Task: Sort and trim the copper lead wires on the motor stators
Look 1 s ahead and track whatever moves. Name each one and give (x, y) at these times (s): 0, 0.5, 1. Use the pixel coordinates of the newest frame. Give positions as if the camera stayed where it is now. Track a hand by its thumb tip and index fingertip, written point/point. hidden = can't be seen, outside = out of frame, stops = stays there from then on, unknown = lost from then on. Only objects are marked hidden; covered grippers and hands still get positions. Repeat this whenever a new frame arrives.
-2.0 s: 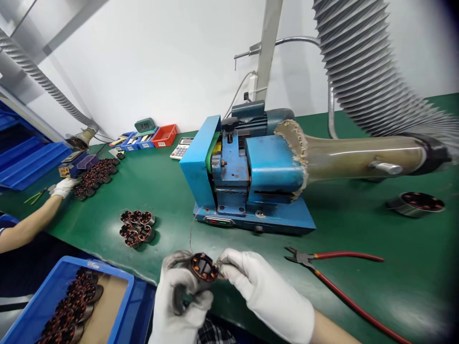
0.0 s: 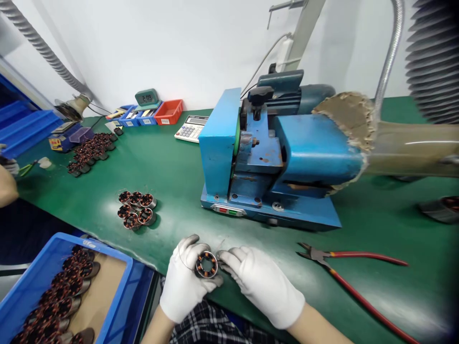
left hand: (212, 275)/(209, 250) (208, 290)/(218, 288) (207, 273)/(201, 249)
right hand: (232, 267)/(220, 262) (228, 269)/(239, 285) (229, 268)/(238, 284)

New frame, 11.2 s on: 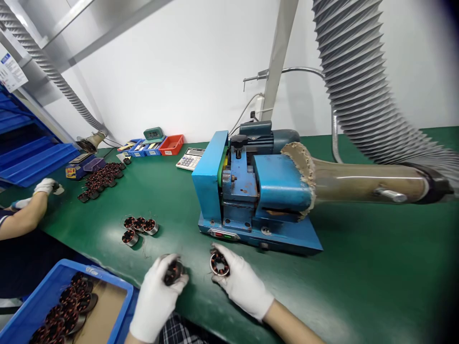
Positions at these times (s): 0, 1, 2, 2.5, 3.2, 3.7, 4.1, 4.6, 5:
copper-wound motor stator: (219, 262) (222, 283) (221, 283) (223, 285) (221, 285) (228, 281) (230, 276) (225, 287) (226, 290)
copper-wound motor stator: (172, 272) (165, 254) stops
left hand: (181, 273)/(180, 257) (201, 247)/(203, 255) (228, 299)/(217, 260) (230, 299)/(219, 266) (228, 298)/(206, 257) (231, 288)/(235, 259) (233, 287)/(241, 289) (230, 296)/(231, 267) (234, 299)/(226, 269)
right hand: (217, 277)/(209, 244) (219, 310)/(212, 249) (234, 292)/(227, 284) (255, 284)/(251, 291) (303, 273)/(279, 262) (239, 283)/(231, 280) (255, 265)/(257, 278) (243, 287)/(233, 285) (253, 289)/(238, 289)

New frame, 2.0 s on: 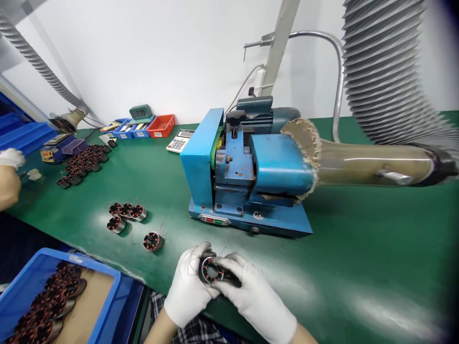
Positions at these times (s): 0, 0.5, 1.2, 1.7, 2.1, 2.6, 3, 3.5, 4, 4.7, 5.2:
copper-wound motor stator: (210, 269) (212, 271) (210, 271) (217, 267) (219, 262) (213, 272) (215, 277) (218, 307) (216, 288) (213, 284) (200, 273)
left hand: (216, 283)/(207, 247) (218, 283)/(208, 252) (217, 282)/(195, 244) (219, 274)/(225, 245) (222, 272)/(229, 273) (219, 281)/(220, 253) (223, 284)/(215, 256) (233, 313)/(233, 301) (223, 293)/(223, 274) (204, 286)/(218, 269) (203, 287)/(207, 262)
right hand: (222, 278)/(216, 270) (244, 268)/(239, 274) (291, 256)/(268, 246) (228, 267)/(220, 265) (244, 250)/(246, 263) (232, 271)/(222, 270) (242, 274)/(227, 275) (238, 273)/(232, 281) (240, 274)/(232, 279) (224, 271)/(223, 283) (249, 261)/(238, 270)

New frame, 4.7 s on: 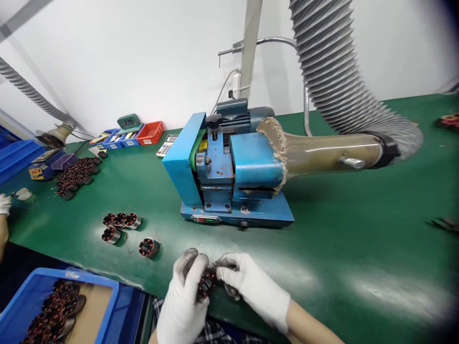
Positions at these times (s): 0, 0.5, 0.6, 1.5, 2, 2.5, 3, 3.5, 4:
copper-wound motor stator: (207, 281) (195, 273) (193, 274) (207, 274) (208, 276) (209, 276) (208, 278) (206, 285) (205, 283)
left hand: (199, 284)/(210, 266) (200, 286)/(201, 261) (198, 284)/(198, 259) (209, 287)/(202, 248) (213, 294)/(209, 254) (217, 293)/(210, 267) (218, 299)/(209, 256) (214, 298)/(207, 264) (206, 291)/(205, 266)
right hand: (217, 268)/(216, 279) (239, 255)/(231, 265) (250, 245)/(240, 252) (211, 285)/(206, 259) (211, 266)/(211, 264) (220, 274)/(219, 276) (225, 282)/(216, 260) (230, 287)/(225, 293) (220, 266)/(229, 283)

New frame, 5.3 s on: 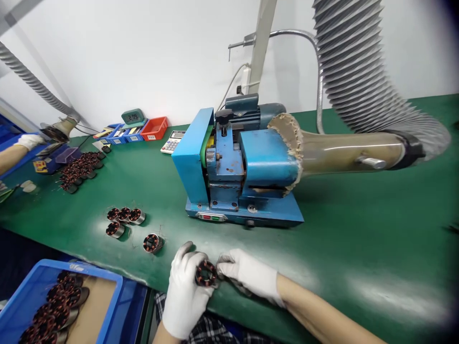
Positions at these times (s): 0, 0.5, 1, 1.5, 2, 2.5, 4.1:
copper-wound motor stator: (206, 274) (204, 270) (203, 273) (203, 274) (202, 275) (204, 280) (208, 288)
left hand: (206, 277)/(207, 259) (204, 283)/(205, 252) (209, 285)/(205, 258) (213, 284)/(208, 259) (208, 288)/(206, 258) (207, 294)/(205, 259) (199, 288)/(206, 265)
right hand: (218, 269)/(224, 277) (241, 263)/(236, 261) (228, 251)/(230, 255) (232, 283)/(231, 290) (222, 272)/(212, 258) (226, 279)/(229, 289) (221, 279)/(229, 292)

